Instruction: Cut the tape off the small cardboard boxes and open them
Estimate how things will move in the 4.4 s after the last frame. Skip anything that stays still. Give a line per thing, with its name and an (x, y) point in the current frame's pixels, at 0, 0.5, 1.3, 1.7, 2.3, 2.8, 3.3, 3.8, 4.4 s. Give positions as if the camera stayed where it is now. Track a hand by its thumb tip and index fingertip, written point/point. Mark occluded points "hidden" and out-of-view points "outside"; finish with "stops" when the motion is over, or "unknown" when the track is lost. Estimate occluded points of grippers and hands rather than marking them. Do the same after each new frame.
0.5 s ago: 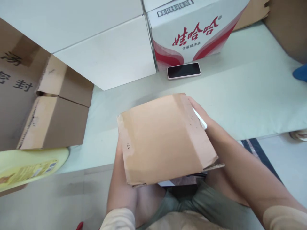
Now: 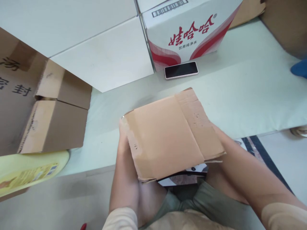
small cardboard box with tabbed flaps: (158, 122) (154, 112) (149, 91) (147, 95) (214, 31) outside outside hidden hidden
white utility knife: (212, 109) (226, 99) (205, 109) (225, 114) (242, 80) (251, 61) (170, 74) (64, 118) (74, 122)
small taped cardboard box: (54, 126) (54, 126) (54, 126) (54, 126) (54, 126) (54, 126) (54, 126) (59, 134) (73, 136)

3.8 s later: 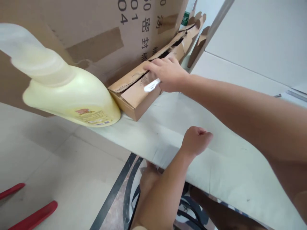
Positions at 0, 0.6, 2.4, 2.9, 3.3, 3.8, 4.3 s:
white utility knife: (153, 85) (176, 101) (296, 164) (294, 173) (269, 167) (294, 189) (281, 195)
small taped cardboard box: (137, 93) (163, 110) (288, 134) (254, 126) (258, 124) (273, 137) (262, 137)
left hand: (208, 139)/(198, 140) (223, 148)/(212, 146) (224, 171)/(224, 172) (220, 163)/(222, 162) (230, 167)/(230, 168) (220, 122)/(215, 118) (223, 123)/(216, 108)
right hand: (160, 83)/(144, 73) (187, 98)/(179, 97) (242, 146)/(226, 131) (288, 155)/(291, 155) (261, 148)/(268, 148) (272, 166)/(282, 167) (264, 168)/(279, 175)

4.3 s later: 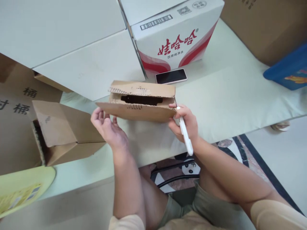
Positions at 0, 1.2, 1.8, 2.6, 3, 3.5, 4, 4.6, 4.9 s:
white utility knife: (185, 133) (187, 135) (189, 137) (195, 143) (199, 147) (215, 119) (193, 124) (184, 127) (180, 129)
small taped cardboard box: (140, 103) (143, 107) (149, 107) (151, 112) (153, 112) (157, 112) (153, 104) (151, 102) (150, 100)
left hand: (108, 118)/(99, 108) (120, 112)/(135, 115) (139, 123)/(139, 108) (154, 133)/(157, 117) (154, 135)/(158, 118) (171, 144)/(160, 121) (164, 132)/(150, 113) (156, 127)/(145, 111) (147, 121)/(137, 111)
right hand: (171, 120)/(174, 120) (165, 137)/(176, 125) (170, 134)/(171, 127) (175, 129)/(173, 128) (177, 132)/(176, 133) (211, 106)/(203, 105) (179, 120)/(181, 110) (171, 124)/(172, 115) (168, 126)/(168, 118)

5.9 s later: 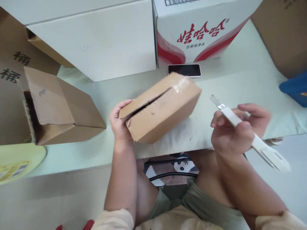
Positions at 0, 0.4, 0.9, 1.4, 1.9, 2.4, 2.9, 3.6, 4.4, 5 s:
white utility knife: (252, 137) (254, 128) (245, 127) (239, 122) (237, 127) (238, 139) (228, 140) (263, 124) (232, 141) (222, 132)
small taped cardboard box: (161, 107) (167, 125) (167, 127) (167, 126) (167, 125) (165, 122) (168, 120) (164, 119) (169, 120) (168, 116)
left hand: (133, 109)/(131, 102) (135, 112)/(138, 108) (134, 113)/(138, 109) (135, 113)/(138, 109) (134, 114)/(139, 108) (136, 113)/(138, 107) (138, 113)/(139, 107) (132, 111)/(133, 107) (140, 114)/(142, 108) (142, 113)/(140, 108)
right hand: (244, 123)/(235, 113) (231, 124)/(235, 118) (219, 125)/(226, 124) (219, 124)/(220, 122) (208, 129)/(215, 128) (203, 130)/(212, 140) (201, 128)/(208, 141) (244, 106)/(236, 109) (208, 133)/(208, 134) (198, 125)/(201, 116)

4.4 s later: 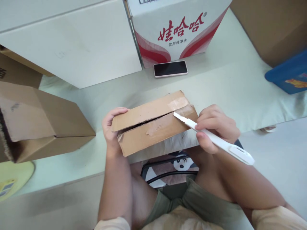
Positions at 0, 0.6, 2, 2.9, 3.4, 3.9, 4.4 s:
white utility knife: (216, 139) (206, 130) (212, 130) stops
right hand: (193, 132)/(193, 133) (184, 125)/(185, 115) (193, 129)/(187, 115) (194, 124)/(187, 117) (192, 124)/(187, 117) stops

